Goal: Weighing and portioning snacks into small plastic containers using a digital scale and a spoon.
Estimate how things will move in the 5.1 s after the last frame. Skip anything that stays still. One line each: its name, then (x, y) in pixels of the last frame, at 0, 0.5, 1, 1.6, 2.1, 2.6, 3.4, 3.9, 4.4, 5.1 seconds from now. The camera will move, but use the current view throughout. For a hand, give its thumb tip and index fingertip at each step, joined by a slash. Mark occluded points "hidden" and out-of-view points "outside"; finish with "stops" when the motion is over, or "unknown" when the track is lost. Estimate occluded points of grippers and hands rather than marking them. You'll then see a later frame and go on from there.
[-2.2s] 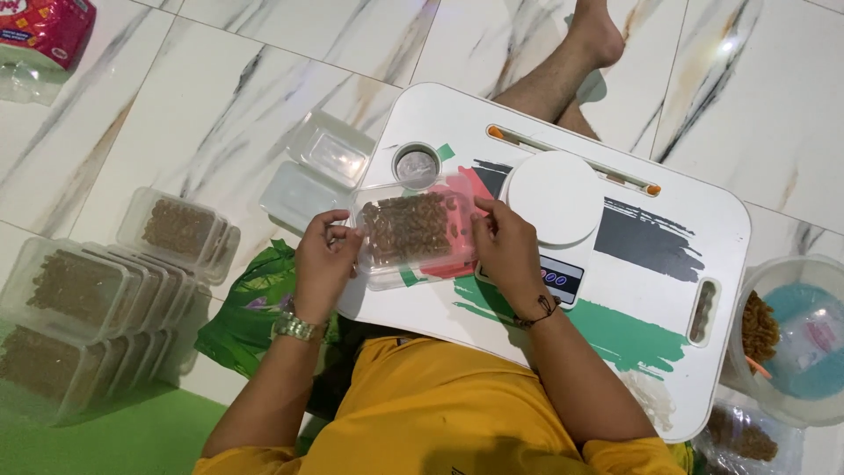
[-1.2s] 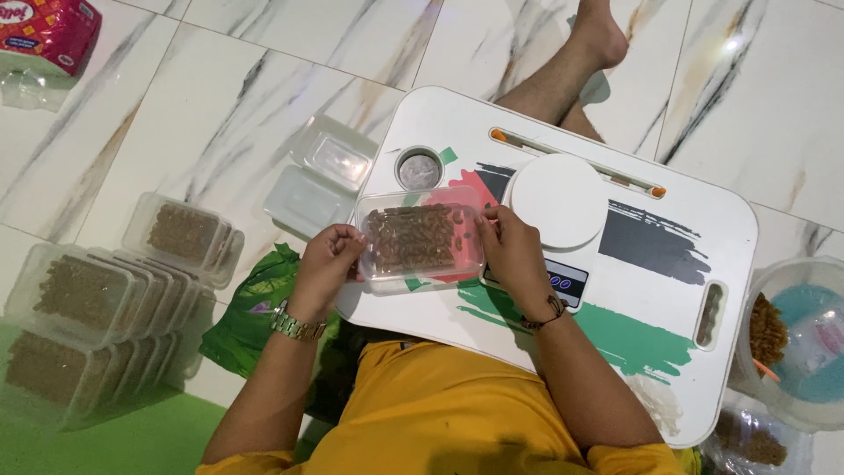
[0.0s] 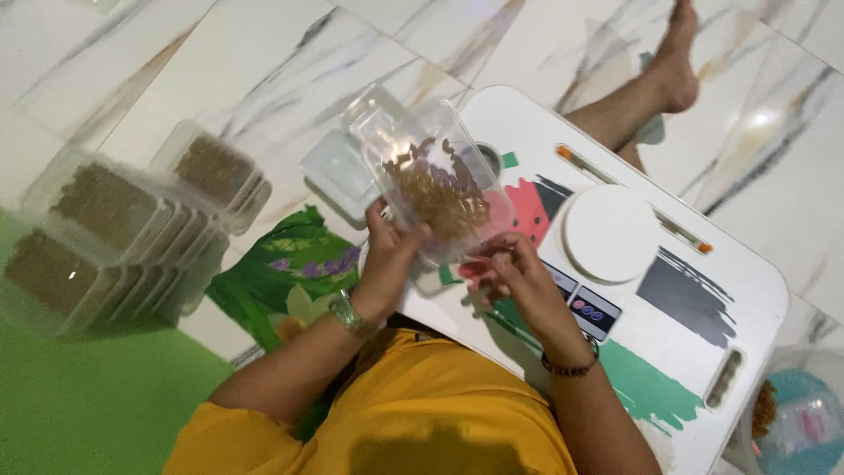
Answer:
lidded clear plastic container of snacks: (435, 185) (219, 160) (216, 162) (206, 149) (213, 165) stops
open clear plastic container: (380, 124) (380, 124) (380, 124) (380, 124) (380, 124) (401, 127) (643, 238) (682, 254) (670, 247) (662, 253)
left hand: (429, 225)/(386, 193) (230, 188)/(226, 185) (229, 185)/(249, 205) (217, 172)/(250, 196) (428, 172)/(416, 169) (429, 163)/(417, 166) (571, 194)/(577, 200) (593, 207)/(635, 198) (591, 206)/(618, 190) (574, 188)/(599, 178)
right hand: (495, 263)/(488, 248) (330, 405)/(327, 416) (321, 411)/(326, 435) (312, 428)/(336, 433) (357, 432)/(360, 438) (351, 441)/(373, 440) (755, 268)/(786, 239) (672, 306)/(697, 294) (664, 300)/(681, 290) (665, 314)/(676, 299)

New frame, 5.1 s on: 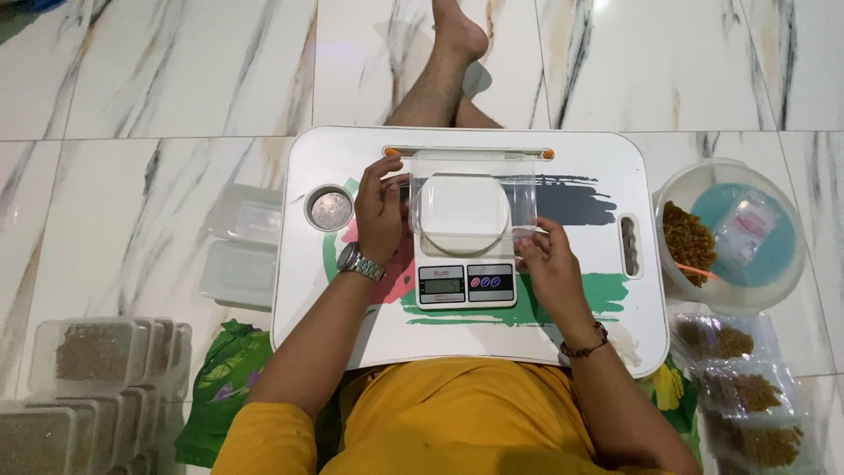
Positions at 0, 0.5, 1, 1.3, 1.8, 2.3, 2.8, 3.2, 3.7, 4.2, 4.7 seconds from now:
open clear plastic container: (472, 202) (469, 207) (454, 201) stops
orange plastic spoon: (692, 272) (692, 272) (673, 263) (658, 260) (702, 240) (679, 257) (679, 247) (715, 227) (744, 229) (615, 179) (503, 174)
spoonful of brown snack pieces: hidden hidden hidden hidden hidden (655, 251) (649, 237) (681, 217) (711, 215) (578, 174) (478, 176)
left hand: (390, 184)/(400, 165) (381, 176)/(390, 168) (373, 178)/(376, 167) (365, 179)/(364, 166) (366, 179)/(368, 167) (361, 178)/(364, 166) (363, 178)/(364, 166) (362, 178)/(363, 165) (364, 176)/(365, 163) (372, 177)/(375, 163) (373, 173)/(378, 165)
right hand: (526, 241)/(534, 220) (533, 240)/(537, 221) (677, 258)/(696, 242) (659, 268)/(676, 277) (721, 258)/(721, 268) (688, 259)/(694, 269) (692, 249)/(690, 253) (733, 233)/(731, 242) (765, 240)/(760, 246) (644, 179)/(642, 185) (531, 176)/(537, 169)

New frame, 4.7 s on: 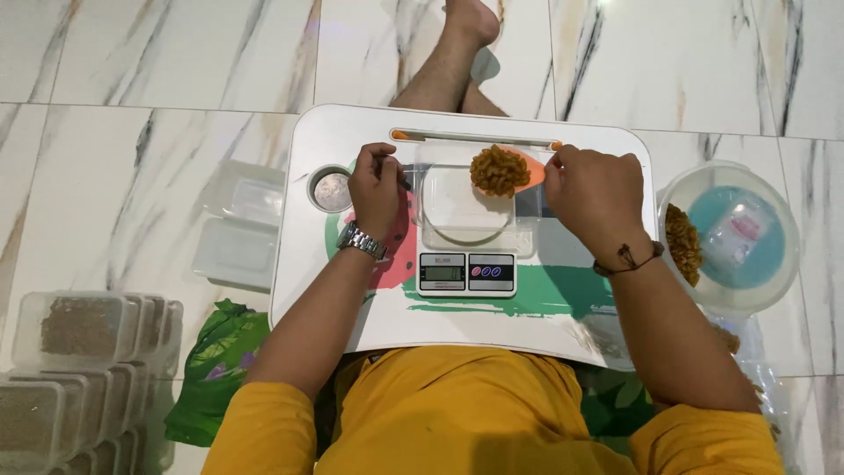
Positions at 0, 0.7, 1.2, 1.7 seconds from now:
orange plastic spoon: (530, 170) (565, 143) (748, 206) (673, 272)
spoonful of brown snack pieces: (498, 170) (466, 192) stops
right hand: (557, 173)/(561, 166) (592, 149)/(593, 141) (769, 237)/(765, 226) (703, 278)/(699, 286)

